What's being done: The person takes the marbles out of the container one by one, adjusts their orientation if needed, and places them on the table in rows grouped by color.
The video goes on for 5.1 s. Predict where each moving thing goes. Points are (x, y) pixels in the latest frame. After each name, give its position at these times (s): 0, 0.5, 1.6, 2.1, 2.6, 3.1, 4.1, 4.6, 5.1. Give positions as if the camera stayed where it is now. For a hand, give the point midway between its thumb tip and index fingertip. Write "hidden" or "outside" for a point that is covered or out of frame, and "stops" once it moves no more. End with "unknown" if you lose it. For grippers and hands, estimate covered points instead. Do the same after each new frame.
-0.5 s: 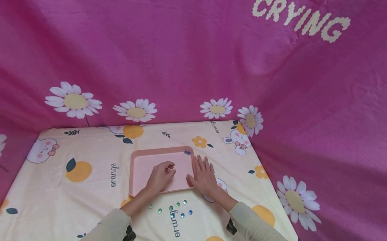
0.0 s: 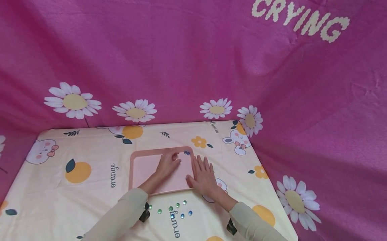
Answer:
light blue glass marble: (186, 153) (186, 153) hidden (174, 162) (165, 193) (165, 214) (166, 217) (165, 218) (162, 218)
left hand: (183, 154) (187, 151) (190, 151) (179, 160) (172, 190) (171, 210) (172, 213) (171, 214) (169, 214)

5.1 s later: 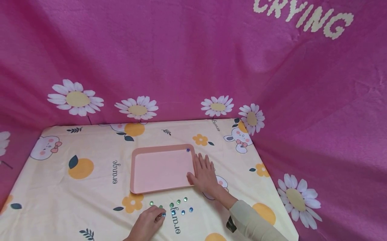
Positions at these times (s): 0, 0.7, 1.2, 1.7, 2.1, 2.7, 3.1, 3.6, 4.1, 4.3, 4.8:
blue glass marble: (188, 150) (188, 150) (188, 150) (188, 150) (190, 150) (184, 151) (179, 169) (168, 198) (157, 213) (156, 216) (152, 217)
left hand: (170, 210) (176, 175) (185, 147) (193, 149) (194, 151) (188, 151) (182, 168) (172, 196) (162, 210) (160, 213) (157, 213)

